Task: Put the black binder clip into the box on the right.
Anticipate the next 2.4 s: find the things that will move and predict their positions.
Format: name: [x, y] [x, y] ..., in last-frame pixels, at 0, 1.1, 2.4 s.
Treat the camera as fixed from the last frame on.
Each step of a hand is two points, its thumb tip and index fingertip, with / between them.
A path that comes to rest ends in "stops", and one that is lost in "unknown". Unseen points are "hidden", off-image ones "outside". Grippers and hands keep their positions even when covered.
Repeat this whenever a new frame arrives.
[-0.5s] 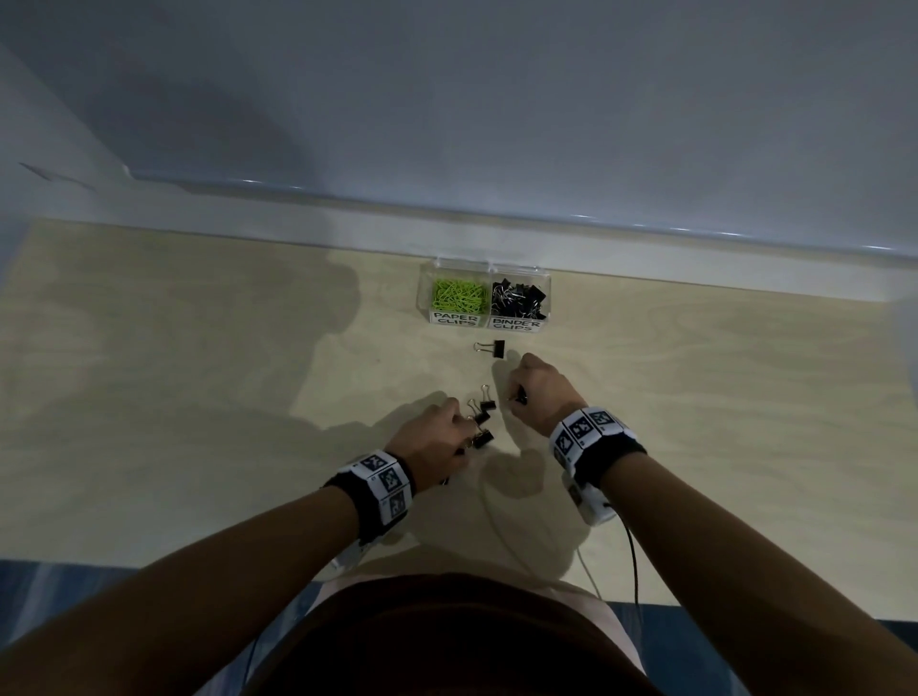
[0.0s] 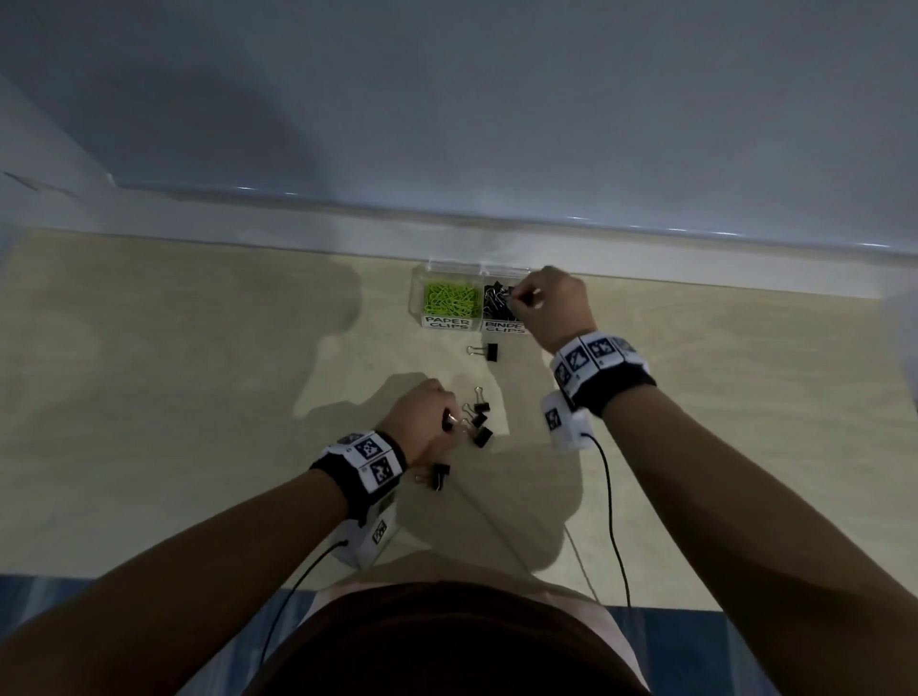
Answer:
black binder clip: [491, 352] [505, 411] [528, 350]
black binder clip: [449, 420] [418, 459] [442, 431]
left hand: [456, 426]/[457, 420] [419, 465]/[426, 456] [450, 435]/[456, 435]
right hand: [514, 300]/[515, 299] [498, 419]/[487, 408] [522, 354]/[516, 345]

